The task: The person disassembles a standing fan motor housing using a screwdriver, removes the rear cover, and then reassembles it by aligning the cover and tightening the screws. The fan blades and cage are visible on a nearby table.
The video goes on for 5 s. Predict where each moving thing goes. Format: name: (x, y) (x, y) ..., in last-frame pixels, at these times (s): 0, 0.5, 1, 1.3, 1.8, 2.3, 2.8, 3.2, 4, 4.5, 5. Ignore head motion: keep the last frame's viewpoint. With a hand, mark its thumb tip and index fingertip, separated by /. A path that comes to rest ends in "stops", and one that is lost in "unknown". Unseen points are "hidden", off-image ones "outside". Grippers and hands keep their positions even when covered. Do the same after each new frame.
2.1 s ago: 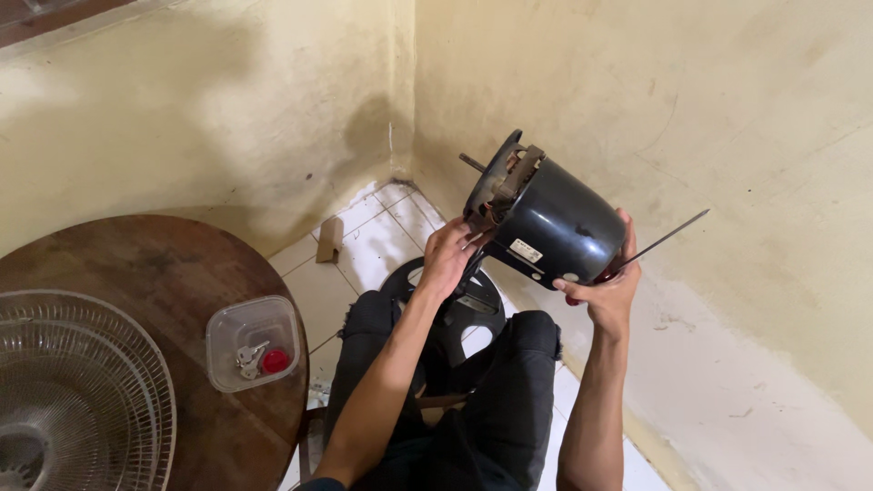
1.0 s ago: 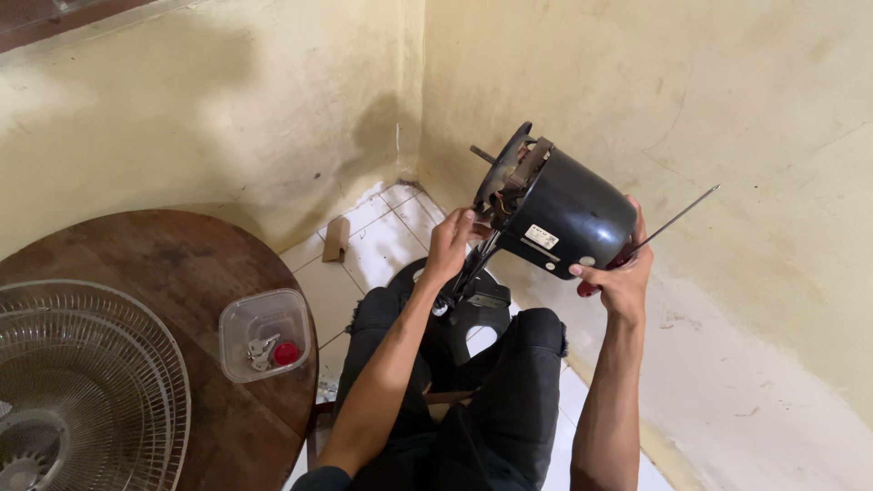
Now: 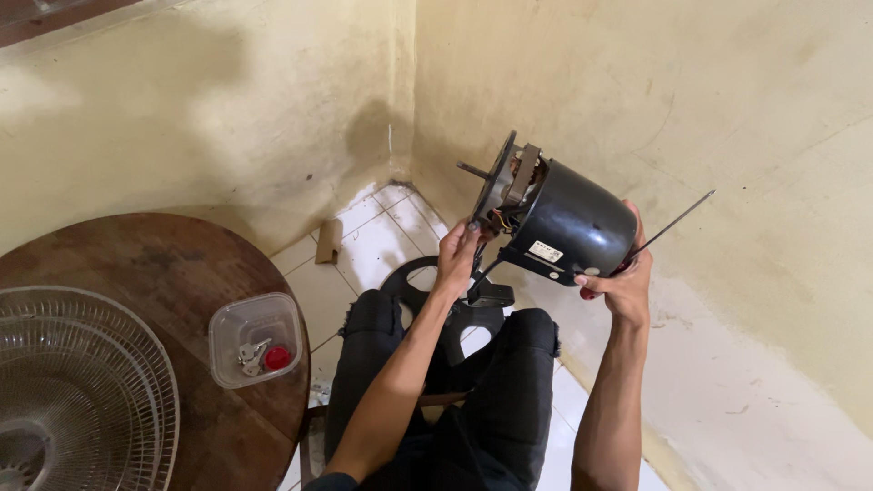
black plastic motor cover: (574, 225) (572, 228) (564, 224) (558, 221) (558, 220) (556, 221) (560, 220) (564, 219) (554, 208) (566, 222) (564, 231)
red-handled screwdriver: (645, 245) (644, 251) (642, 252) (635, 255) (637, 255) (636, 255) (639, 253) (642, 253) (633, 233) (646, 250) (645, 264)
left hand: (479, 226)/(488, 215) (479, 230)/(482, 221) (473, 228)/(467, 213) (465, 230)/(462, 217) (464, 226)/(471, 216) (462, 226)/(470, 216) (451, 202)/(467, 196) (448, 195)/(473, 200) (467, 232)/(473, 217) (467, 217)/(465, 212) (467, 211)/(459, 208)
right hand: (575, 277)/(621, 202) (575, 278)/(622, 205) (565, 276)/(622, 202) (554, 277)/(618, 205) (553, 280)/(618, 205) (553, 280)/(618, 206) (558, 277)/(622, 201) (561, 279)/(624, 204) (556, 264)/(618, 189) (567, 279)/(625, 200) (558, 290)/(623, 216)

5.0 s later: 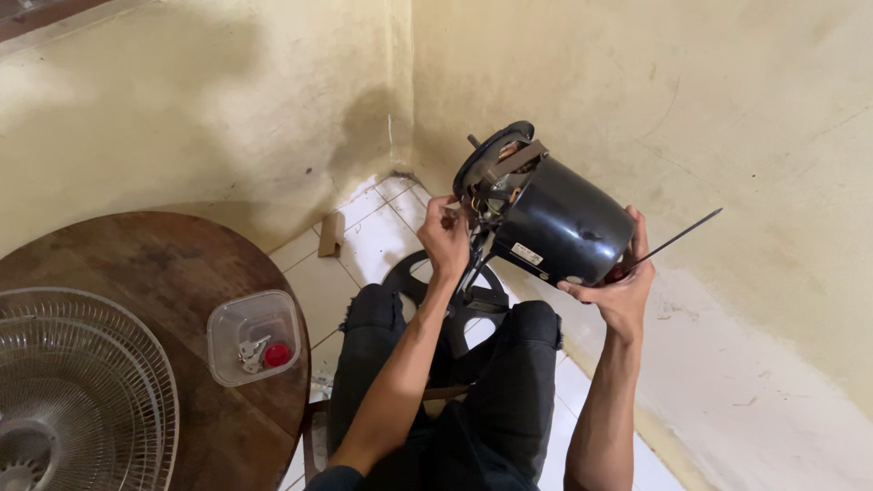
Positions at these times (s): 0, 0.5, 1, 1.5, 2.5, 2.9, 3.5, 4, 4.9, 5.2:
black plastic motor cover: (565, 224) (570, 253) (558, 277) (552, 267) (614, 192) (595, 167) (591, 147) (581, 150) (524, 216) (543, 208)
red-handled screwdriver: (648, 256) (649, 285) (624, 310) (619, 306) (618, 262) (615, 231) (610, 203) (602, 199) (570, 261) (586, 253)
standing fan motor assembly: (502, 169) (505, 169) (499, 169) (498, 165) (494, 172) (483, 176) (485, 181) (476, 174) (468, 161) (472, 158)
left hand: (465, 205)/(457, 202) (463, 221)/(464, 209) (465, 224)/(471, 210) (451, 178)/(458, 177) (454, 190)/(467, 193) (444, 197)/(469, 231) (442, 218)/(497, 233) (431, 193)/(466, 215) (457, 231)/(458, 213) (471, 228)/(469, 214)
right hand: (559, 284)/(625, 207) (567, 308)/(630, 234) (550, 326)/(607, 263) (553, 321)/(592, 273) (625, 267)/(585, 234) (607, 244)/(565, 216) (629, 220)/(577, 184) (630, 223)/(568, 187) (562, 290)/(532, 251) (585, 280)/(548, 240)

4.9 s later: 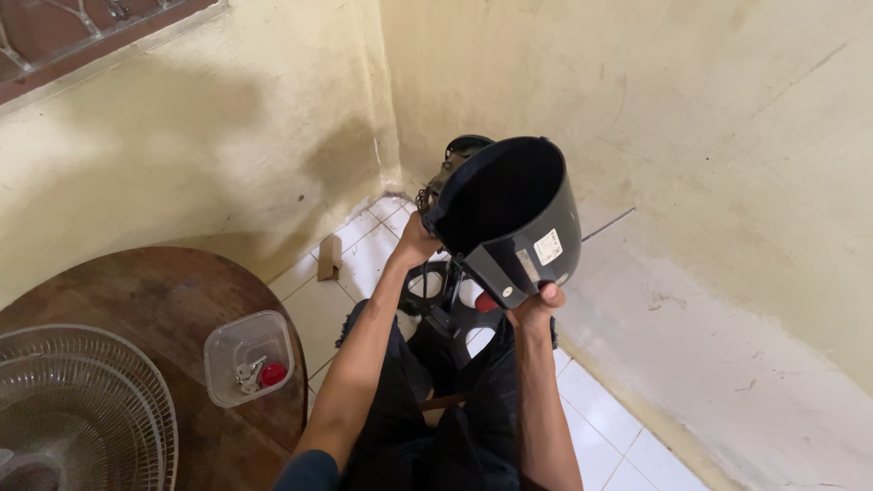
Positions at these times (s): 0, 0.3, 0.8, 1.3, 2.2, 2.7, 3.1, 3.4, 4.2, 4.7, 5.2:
black plastic motor cover: (507, 218) (523, 208) (526, 199) (553, 197) (553, 184) (550, 182) (547, 186) (544, 192) (550, 191) (544, 248) (554, 263)
red-handled screwdriver: (557, 258) (568, 248) (570, 239) (582, 245) (579, 229) (580, 228) (577, 231) (575, 237) (599, 239) (606, 283) (620, 296)
standing fan motor assembly: (454, 172) (457, 168) (456, 169) (464, 189) (459, 188) (456, 185) (453, 184) (450, 184) (459, 179) (479, 173) (485, 168)
left hand: (450, 239)/(449, 222) (463, 235)/(459, 222) (469, 233)/(464, 215) (479, 239)/(449, 217) (455, 242)/(447, 223) (429, 237)/(435, 220) (453, 232)/(446, 209) (460, 232)/(448, 207) (447, 255)/(444, 243) (469, 254)/(461, 245) (459, 256)/(447, 243)
right hand: (550, 286)/(520, 251) (569, 274)/(532, 239) (575, 265)/(538, 233) (588, 274)/(546, 233) (593, 255)/(548, 217) (589, 252)/(546, 219) (586, 255)/(544, 221) (582, 263)/(538, 229) (584, 260)/(554, 236) (573, 309)/(572, 274) (585, 320)/(581, 289)

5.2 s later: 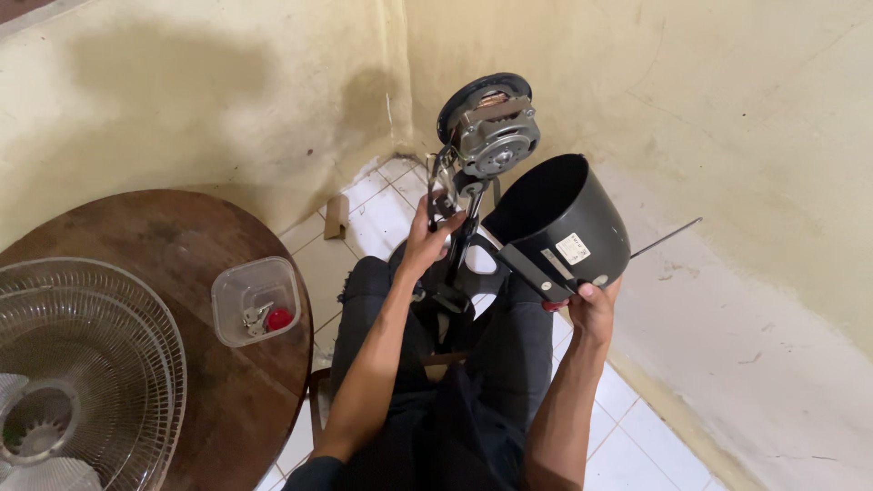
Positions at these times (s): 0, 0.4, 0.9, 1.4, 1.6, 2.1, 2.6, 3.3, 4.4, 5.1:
black plastic motor cover: (557, 228) (564, 236) (555, 257) (546, 234) (530, 232) (529, 227) (535, 221) (538, 215) (541, 226) (552, 230)
red-handled screwdriver: (622, 262) (628, 271) (625, 273) (611, 260) (592, 258) (571, 262) (563, 262) (551, 264) (579, 270) (589, 276)
left hand: (460, 219)/(448, 206) (448, 220)/(459, 225) (453, 204)/(472, 194) (513, 189)/(527, 180) (522, 208)/(534, 209) (505, 225)/(493, 218) (504, 224)/(489, 213) (477, 244)/(464, 244) (456, 239)/(476, 224) (484, 249)/(493, 234)
right hand: (586, 285)/(583, 254) (592, 292)/(597, 254) (582, 311)/(595, 262) (557, 293)/(582, 240) (544, 291)/(568, 240) (551, 287)/(538, 256) (563, 278)/(538, 249) (577, 276)/(540, 245) (561, 286)/(541, 274) (570, 290)/(554, 274)

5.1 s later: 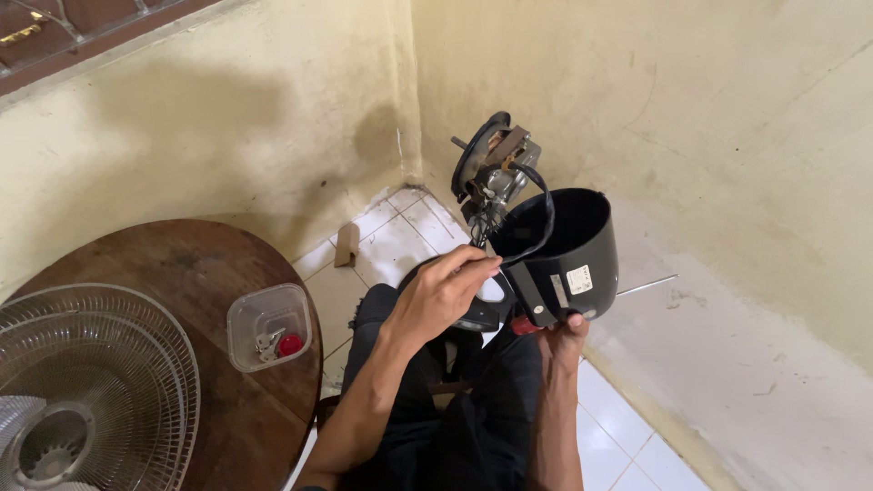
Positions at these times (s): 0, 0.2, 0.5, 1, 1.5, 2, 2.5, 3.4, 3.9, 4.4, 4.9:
black plastic motor cover: (558, 255) (560, 256) (569, 256) (575, 257) (570, 259) (561, 256) (575, 240) (557, 242) (564, 245) (567, 250) (566, 252)
red-handled screwdriver: (595, 301) (602, 301) (608, 302) (620, 307) (605, 308) (600, 302) (615, 290) (599, 287) (609, 289) stops
left hand: (488, 274)/(497, 259) (493, 274)/(498, 259) (503, 276)/(507, 239) (507, 275)/(494, 219) (490, 243)/(493, 234) (496, 241)/(541, 157) (526, 220)/(533, 150) (488, 233)/(519, 167) (489, 249)/(497, 238) (491, 249)/(499, 244) (491, 249)/(499, 247)
right hand: (576, 315)/(561, 299) (573, 316)/(566, 297) (581, 317)/(574, 296) (586, 321)/(584, 293) (584, 319)/(576, 300) (574, 311)/(568, 289) (578, 291)/(595, 262) (563, 290)/(582, 263) (570, 296)/(585, 266) stops

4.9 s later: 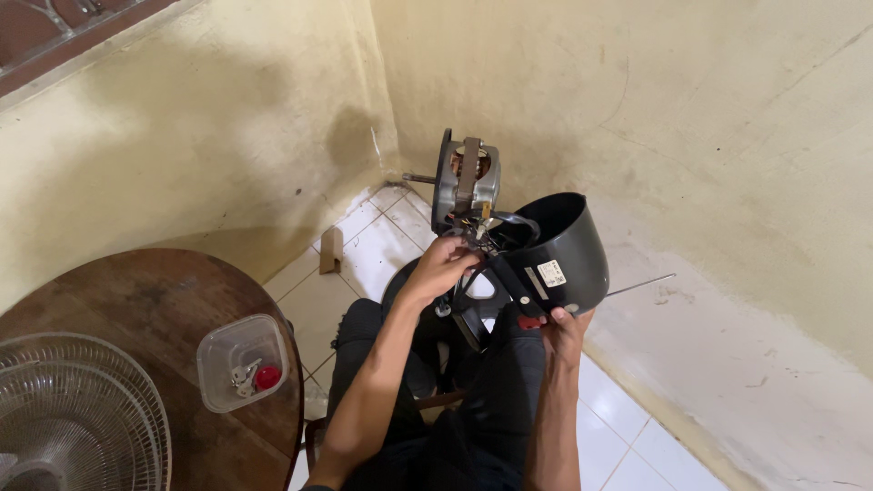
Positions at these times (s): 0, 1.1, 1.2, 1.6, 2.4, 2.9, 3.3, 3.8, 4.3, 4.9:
black plastic motor cover: (551, 256) (547, 252) (550, 249) (548, 243) (548, 240) (538, 234) (540, 223) (536, 218) (533, 221) (529, 212)
red-handled screwdriver: (597, 299) (599, 291) (601, 290) (604, 284) (608, 279) (608, 268) (612, 257) (611, 248) (609, 249) (612, 237)
left hand: (474, 255)/(483, 253) (474, 246)/(483, 245) (472, 245)/(483, 247) (477, 242)/(482, 251) (481, 252)/(489, 221) (469, 219)/(517, 183) (460, 256)/(463, 156) (482, 213)/(472, 155) (469, 236)/(471, 186) (470, 221)/(464, 168)
right hand: (556, 307)/(572, 272) (552, 300)/(582, 269) (552, 297)/(584, 267) (549, 295)/(588, 258) (544, 295)/(592, 249) (529, 286)/(590, 229) (535, 276)/(597, 218) (530, 273)/(594, 210) (530, 275)/(591, 210) (530, 268)/(592, 197)

